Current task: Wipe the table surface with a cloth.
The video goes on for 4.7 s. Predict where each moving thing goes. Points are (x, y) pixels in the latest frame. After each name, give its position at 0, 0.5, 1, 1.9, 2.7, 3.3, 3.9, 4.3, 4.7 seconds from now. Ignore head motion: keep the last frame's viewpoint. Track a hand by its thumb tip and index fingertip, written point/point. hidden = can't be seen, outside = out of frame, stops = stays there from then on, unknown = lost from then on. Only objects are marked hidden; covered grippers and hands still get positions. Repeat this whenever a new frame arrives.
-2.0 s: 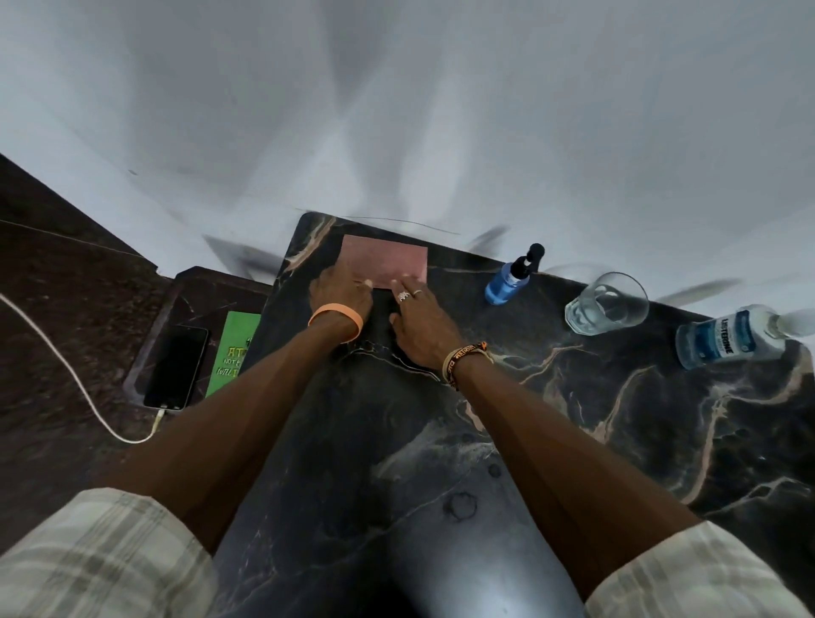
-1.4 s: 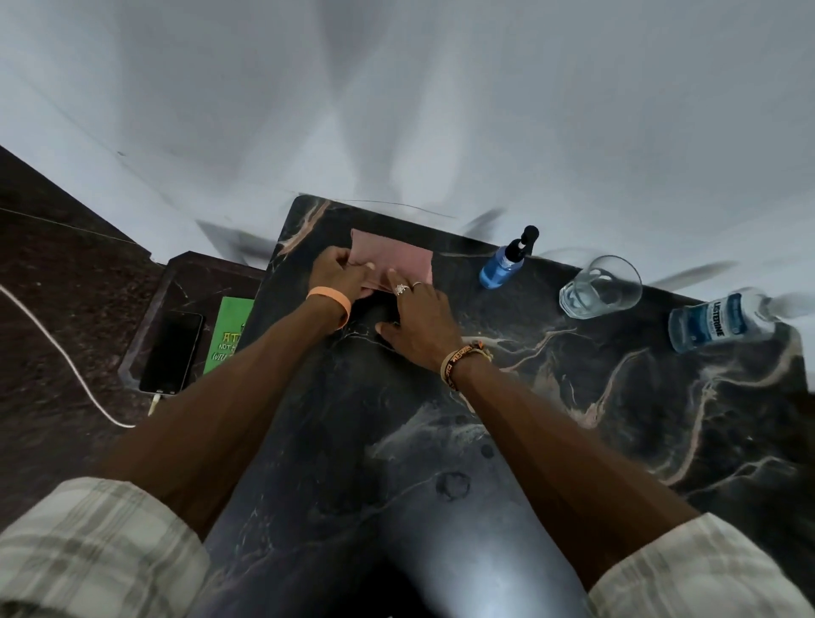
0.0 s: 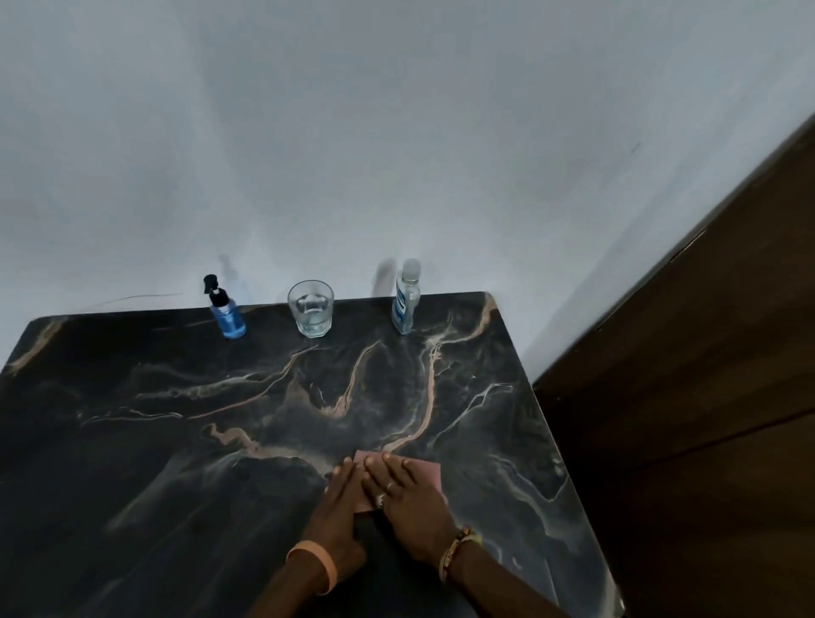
pink cloth: (397, 484) (414, 477) (354, 495) (345, 456) (228, 413) (251, 543) (264, 442) (110, 441) (104, 388)
left hand: (364, 525)/(354, 455) (366, 524)/(355, 452) (325, 501)/(325, 461) (305, 468)/(300, 432) (161, 477)/(176, 447) (236, 521)/(258, 485) (170, 534)/(180, 506) (27, 518)/(35, 491) (5, 514)/(7, 490)
right hand: (375, 505)/(364, 469) (384, 528)/(382, 489) (324, 518)/(308, 485) (334, 483)/(312, 458) (215, 437)/(208, 411) (208, 588)/(214, 567) (249, 464)/(249, 433) (107, 464)/(75, 449) (102, 402)/(76, 392)

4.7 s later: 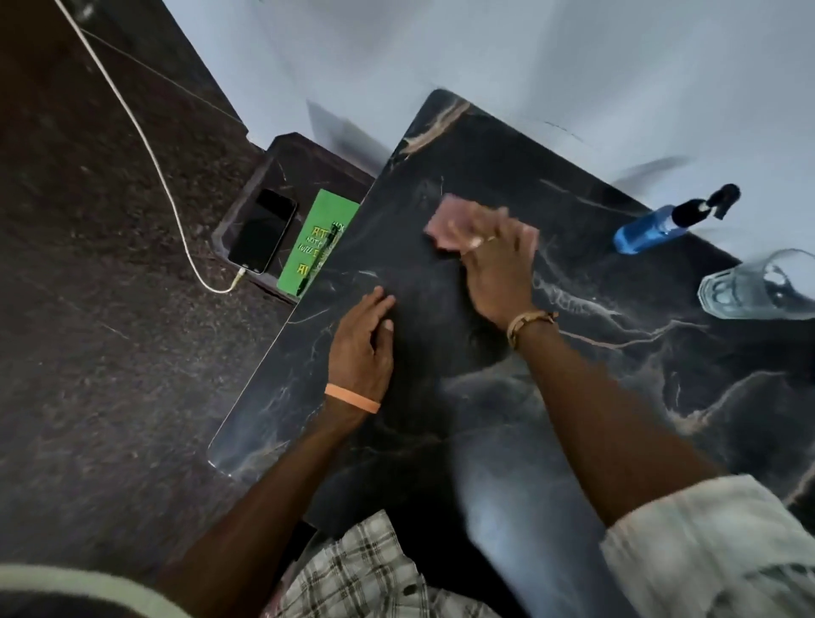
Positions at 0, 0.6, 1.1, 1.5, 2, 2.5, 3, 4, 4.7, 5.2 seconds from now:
pink cloth: (481, 233) (418, 238) (518, 407) (406, 397) (492, 479) (638, 477) outside (469, 433) (487, 356) (467, 318)
left hand: (386, 323)/(390, 298) (360, 280)/(349, 260) (445, 459)/(453, 425) (402, 434)/(389, 393) (464, 513)/(460, 506) (591, 532)/(616, 510) outside (443, 490)/(436, 455) (432, 371)/(445, 350) (439, 323)/(451, 305)
right hand: (473, 248)/(454, 218) (408, 257)/(383, 220) (483, 415)/(471, 385) (399, 434)/(375, 398) (471, 512)/(451, 474) (624, 497)/(600, 465) outside/(684, 609) (463, 466)/(440, 442) (458, 373)/(452, 334) (452, 358)/(437, 321)

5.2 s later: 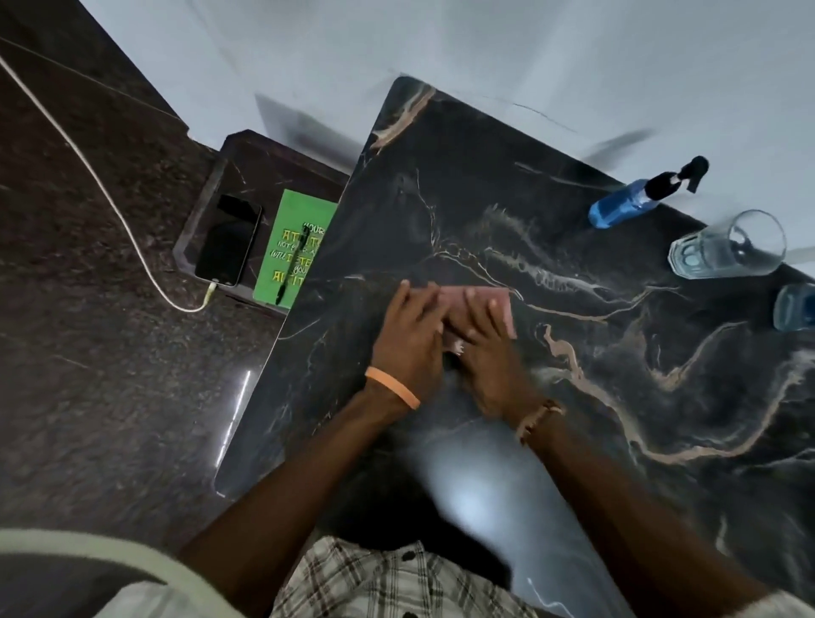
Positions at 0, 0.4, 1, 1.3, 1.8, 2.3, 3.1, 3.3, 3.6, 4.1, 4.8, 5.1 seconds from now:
pink cloth: (461, 312) (554, 385) (741, 411) (696, 556) (700, 538) (679, 493) (454, 446) (421, 335) (603, 360) (569, 327) (642, 470) (534, 385)
left hand: (435, 321)/(444, 301) (530, 391)/(542, 360) (654, 460)/(663, 430) (657, 535)/(663, 497) (652, 525)/(659, 499) (605, 499)/(607, 474) (439, 413)/(450, 397) (387, 357)/(393, 338) (544, 388)/(567, 374) (499, 361)/(514, 339) (602, 486)/(619, 466) (496, 439)/(507, 401)
right hand: (450, 352)/(431, 318) (532, 416)/(523, 386) (727, 432)/(717, 397) (662, 574)/(658, 533) (675, 570)/(662, 529) (664, 520)/(649, 478) (430, 492)/(406, 460) (416, 371)/(390, 361) (594, 393)/(573, 358) (552, 354)/(548, 307) (606, 481)/(614, 441) (530, 417)/(496, 387)

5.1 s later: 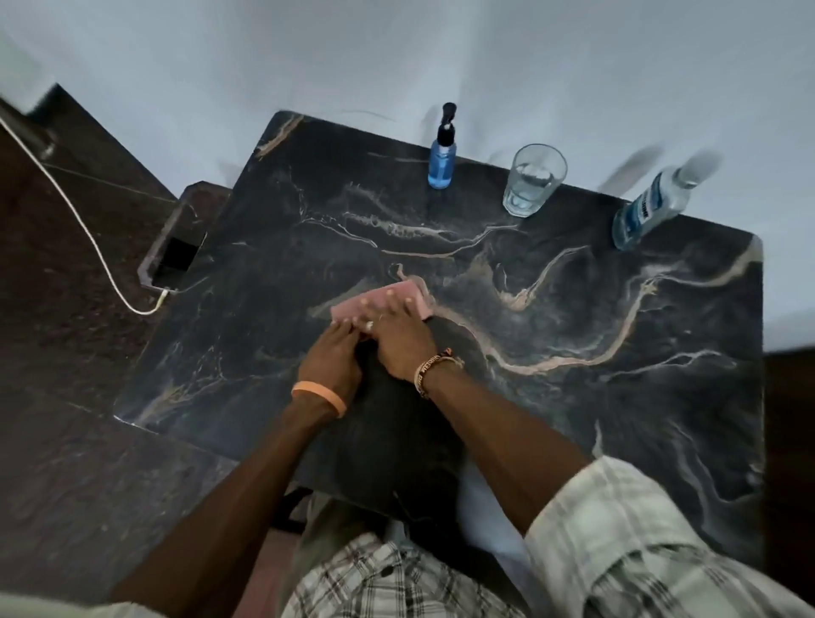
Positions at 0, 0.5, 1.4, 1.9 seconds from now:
pink cloth: (382, 307) (584, 444) (695, 454) (749, 468)
left hand: (349, 353)/(360, 323) (559, 435)/(578, 437) (686, 413)/(686, 402) (721, 448)/(737, 428)
right hand: (383, 337)/(353, 315) (589, 449)/(565, 423) (700, 507)/(708, 486) (760, 516)/(773, 497)

